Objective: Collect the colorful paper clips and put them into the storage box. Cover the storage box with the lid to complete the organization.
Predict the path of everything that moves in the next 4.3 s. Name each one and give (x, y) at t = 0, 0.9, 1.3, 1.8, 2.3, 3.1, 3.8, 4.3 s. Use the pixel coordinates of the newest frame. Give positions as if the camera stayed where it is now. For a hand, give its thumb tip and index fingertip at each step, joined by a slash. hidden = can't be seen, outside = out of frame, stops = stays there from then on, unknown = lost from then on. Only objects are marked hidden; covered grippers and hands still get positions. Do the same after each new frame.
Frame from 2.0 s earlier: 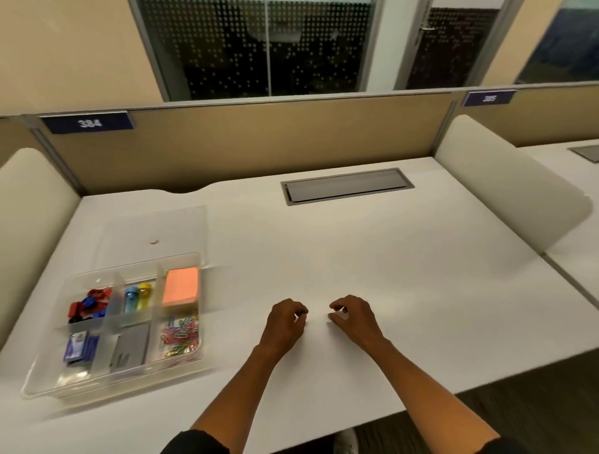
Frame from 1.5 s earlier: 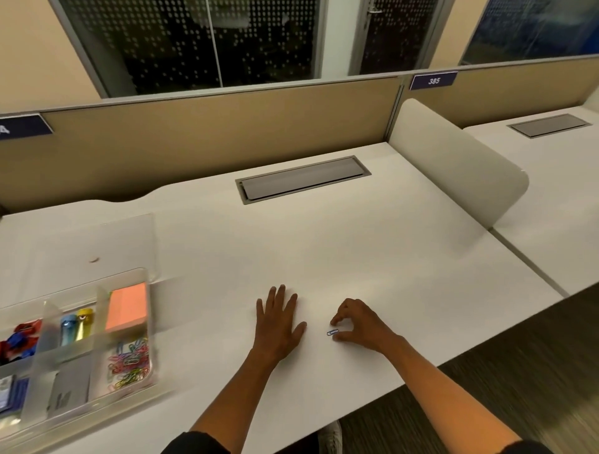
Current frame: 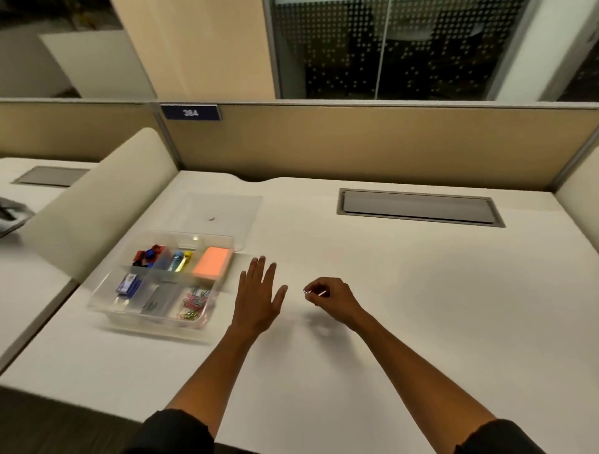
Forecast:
clear plastic lid: (212, 218) (212, 218) (212, 218) (212, 218) (212, 217) (210, 184) (193, 245) (186, 269)
left hand: (283, 287)/(272, 267) (174, 259)/(171, 250) (155, 238)/(156, 229) (134, 217)/(138, 220) (151, 214)/(152, 230) (129, 191)/(141, 196) (122, 223)/(131, 219) (119, 243)/(125, 234)
right hand: (307, 295)/(305, 292) (198, 284)/(199, 280) (205, 257)/(207, 256) (233, 236)/(234, 236) (240, 235)/(237, 234) (235, 216)/(239, 204) (229, 227)/(223, 220) (230, 249)/(220, 240)

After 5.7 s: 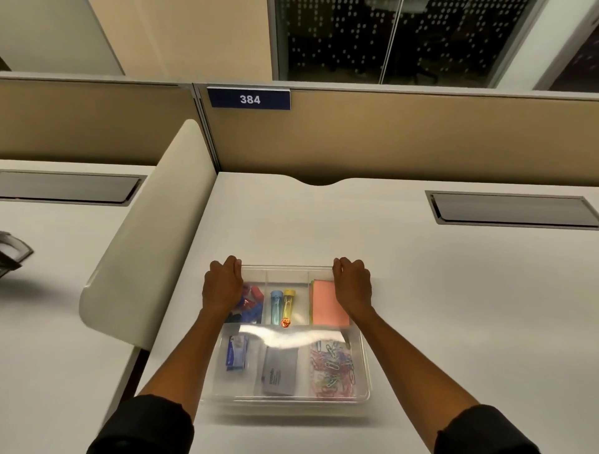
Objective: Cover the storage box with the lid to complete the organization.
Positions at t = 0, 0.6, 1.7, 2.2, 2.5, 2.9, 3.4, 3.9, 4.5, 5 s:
left hand: (238, 263)/(234, 271) (243, 268)/(235, 270) (262, 341)/(232, 312) (274, 351)/(243, 315) (275, 352)/(244, 316) (286, 360)/(263, 329) (285, 360)/(260, 326) (285, 321)/(264, 291) (289, 290)/(276, 263) (285, 288)/(268, 264)
right hand: (339, 261)/(340, 269) (340, 263)/(342, 272) (306, 344)/(331, 311) (300, 350)/(328, 314) (300, 351)/(327, 314) (279, 356)/(298, 323) (280, 360)/(295, 324) (284, 322)/(295, 295) (287, 290)/(293, 264) (291, 289)/(307, 262)

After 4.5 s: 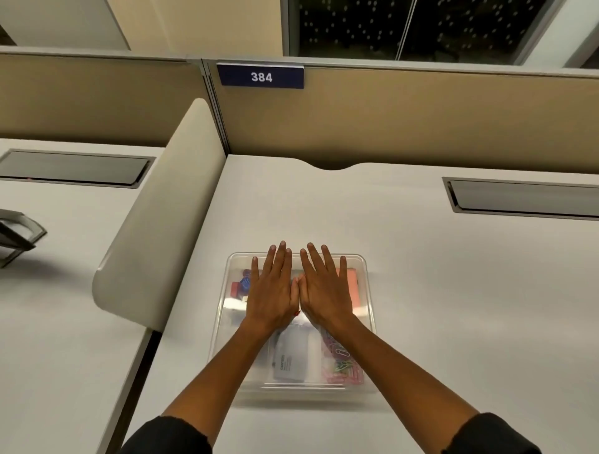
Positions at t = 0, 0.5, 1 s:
left hand: (300, 277)/(287, 250) (296, 275)/(279, 251) (250, 316)/(222, 292)
right hand: (297, 277)/(304, 251) (303, 277)/(318, 250) (330, 312)/(353, 281)

